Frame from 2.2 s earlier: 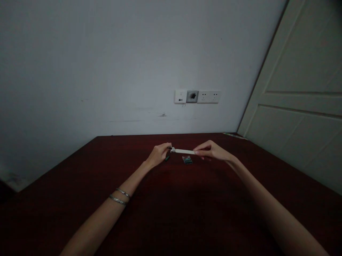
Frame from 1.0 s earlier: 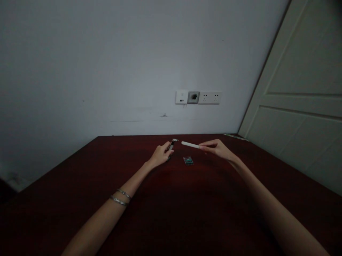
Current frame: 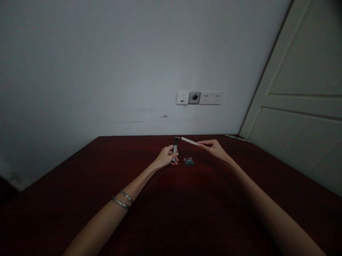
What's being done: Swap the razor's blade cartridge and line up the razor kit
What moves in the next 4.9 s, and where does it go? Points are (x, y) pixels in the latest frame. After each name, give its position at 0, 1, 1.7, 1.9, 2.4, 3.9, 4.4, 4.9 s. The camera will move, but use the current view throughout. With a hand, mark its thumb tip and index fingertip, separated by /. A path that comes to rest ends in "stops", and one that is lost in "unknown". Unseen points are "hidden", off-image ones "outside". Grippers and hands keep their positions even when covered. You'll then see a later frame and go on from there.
black and silver razor handle: (175, 149) (175, 147) (173, 145) (174, 145) (172, 145) (170, 143) (173, 147) (172, 147)
white toothbrush: (197, 144) (186, 150) (183, 155) (183, 154) (180, 156) (182, 154) (189, 140) (190, 140)
left hand: (178, 154)/(178, 153) (180, 152)/(180, 148) (175, 150)/(176, 148) (175, 151)/(176, 149) (174, 150)/(175, 147) (173, 148)/(173, 146) (178, 150)/(176, 151) (178, 150)/(176, 150)
right hand: (197, 145)/(195, 146) (185, 154)/(184, 159) (182, 155)/(180, 160) (182, 156)/(180, 160) (180, 156)/(179, 161) (181, 154)/(179, 157) (188, 139)/(188, 144) (189, 140)/(191, 145)

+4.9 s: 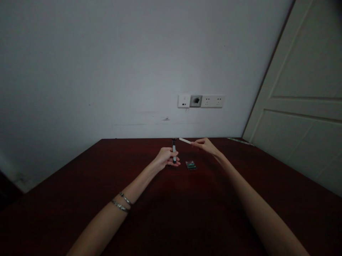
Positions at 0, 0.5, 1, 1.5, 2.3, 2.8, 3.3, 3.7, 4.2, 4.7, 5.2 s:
black and silver razor handle: (174, 150) (172, 148) (174, 147) (176, 150) (175, 148) (169, 143) (169, 145) (171, 146) (172, 148) (176, 153) (176, 154)
white toothbrush: (192, 144) (193, 142) (198, 149) (197, 147) (199, 147) (197, 149) (191, 178) (191, 183) stops
left hand: (180, 153)/(178, 154) (176, 154)/(175, 151) (174, 152)/(176, 149) (175, 154)/(177, 151) (175, 152)/(176, 149) (172, 147)/(172, 143) (173, 149)/(172, 145) (174, 152)/(174, 147) (175, 153)/(175, 149) (180, 158)/(179, 156) (180, 159)/(179, 156)
right hand: (191, 143)/(193, 149) (194, 142)/(194, 147) (196, 149)/(198, 154) (195, 149)/(197, 153) (197, 148)/(198, 152) (200, 150)/(198, 153) (192, 180)/(189, 178) (191, 185)/(187, 184) (190, 184)/(186, 180) (191, 164)/(189, 164) (192, 164)/(190, 165)

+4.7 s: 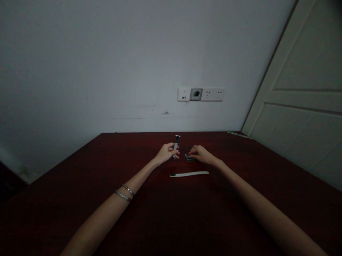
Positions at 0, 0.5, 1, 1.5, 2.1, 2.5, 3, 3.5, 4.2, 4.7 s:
black and silver razor handle: (176, 146) (176, 147) (175, 144) (175, 140) (174, 138) (175, 139) (173, 138) (176, 141) stops
black and green blade cartridge: hidden (188, 156) (186, 150) (180, 147) (180, 147) (180, 146) (186, 129) (180, 128) stops
left hand: (180, 151)/(178, 149) (180, 152)/(178, 149) (179, 149)/(178, 146) (180, 145)/(178, 141) (179, 144)/(178, 140) (179, 143)/(178, 139) (179, 143)/(175, 140) (183, 148)/(178, 142) (183, 148)/(178, 143) (184, 146)/(180, 145)
right hand: (190, 156)/(188, 156) (191, 156)/(189, 157) (188, 149)/(188, 151) (180, 145)/(180, 147) (182, 151)/(176, 142) (183, 151)/(177, 143) (189, 129)/(181, 131) (184, 128)/(173, 130) stops

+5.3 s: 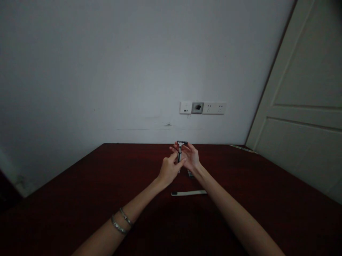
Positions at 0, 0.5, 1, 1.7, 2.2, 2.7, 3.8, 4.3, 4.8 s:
black and silver razor handle: (180, 155) (180, 155) (181, 155) (181, 156) (181, 156) (181, 156) (178, 154) (173, 155) (177, 162)
black and green blade cartridge: (183, 143) (182, 141) (182, 142) (182, 143) (182, 144) (182, 144) (180, 139) (171, 142) (176, 150)
left hand: (185, 160)/(183, 160) (185, 161)/(183, 162) (185, 161)/(183, 161) (186, 161)/(183, 162) (186, 160)/(182, 163) (187, 160)/(184, 160) (185, 156)/(183, 157) (176, 154)/(179, 155) (177, 159)/(176, 167)
right hand: (186, 143)/(177, 143) (186, 142)/(177, 141) (185, 142)/(176, 142) (186, 143)/(177, 144) (185, 143)/(176, 145) (187, 143)/(177, 145) (187, 141)/(179, 144) (180, 159)/(182, 165) (176, 171)/(181, 176)

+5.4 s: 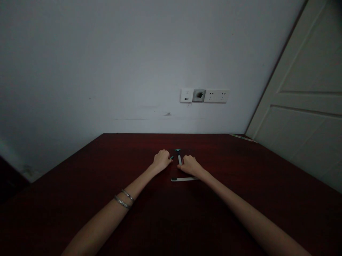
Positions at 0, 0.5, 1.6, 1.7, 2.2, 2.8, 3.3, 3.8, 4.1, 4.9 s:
black and silver razor handle: (180, 159) (178, 160) (180, 164) (180, 164) (180, 164) (180, 164) (180, 164) (180, 164) (178, 159) (222, 152)
black and green blade cartridge: (172, 158) (172, 156) (183, 159) (183, 159) (194, 155) (192, 160) (191, 160) hidden hidden hidden
black and green blade cartridge: (178, 150) (175, 151) hidden hidden hidden (175, 151) (175, 151) (176, 151) (176, 151) (218, 146)
left hand: (172, 161)/(169, 160) (169, 158)/(169, 158) (179, 159)/(180, 158) (180, 160)/(180, 159) (188, 167)/(188, 149) (190, 166)/(191, 154) (189, 166)/(191, 154) (184, 154)/(185, 143) (169, 143)/(171, 135) (186, 167)/(186, 153)
right hand: (179, 166)/(183, 167) (176, 164)/(182, 168) (185, 156)/(184, 158) (185, 157)/(184, 159) (196, 154)/(194, 156) (196, 158)/(193, 161) (196, 158)/(192, 161) (189, 154)/(187, 156) (176, 160)/(179, 159) (222, 157)/(222, 155)

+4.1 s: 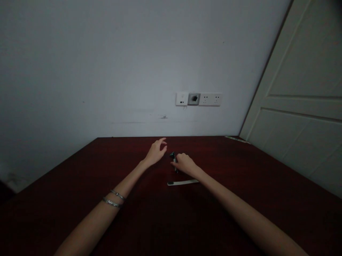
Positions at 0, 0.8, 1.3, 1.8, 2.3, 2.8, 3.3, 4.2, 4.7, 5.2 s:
black and silver razor handle: (175, 163) (218, 155) (227, 161) (229, 164) (230, 164) stops
white toothbrush: (187, 182) (187, 182) (187, 182) (187, 182) (187, 182) (187, 182) (187, 182) (190, 180) (195, 175) (195, 170)
clear cartridge case: (189, 164) (189, 164) (189, 164) (189, 165) (190, 164) (200, 167) (222, 159) (243, 162) (247, 163) (247, 163)
black and green blade cartridge: (172, 154) (213, 149) (222, 153) stops
left hand: (166, 146)/(167, 139) (183, 170)/(183, 156) (186, 168)/(186, 156) (193, 172)/(189, 155) (192, 169)/(191, 154) (203, 174)/(201, 154) (207, 177)/(206, 161) (195, 181)/(195, 180) (198, 178)/(197, 178) (200, 176)/(200, 176)
right hand: (172, 163)/(176, 162) (218, 159)/(217, 157) (228, 164)/(228, 161) (224, 158)/(226, 156) (208, 164)/(204, 152) (206, 176)/(199, 163) (227, 166)/(218, 154) (250, 167)/(239, 154) (218, 169)/(217, 168) (208, 181)/(210, 182)

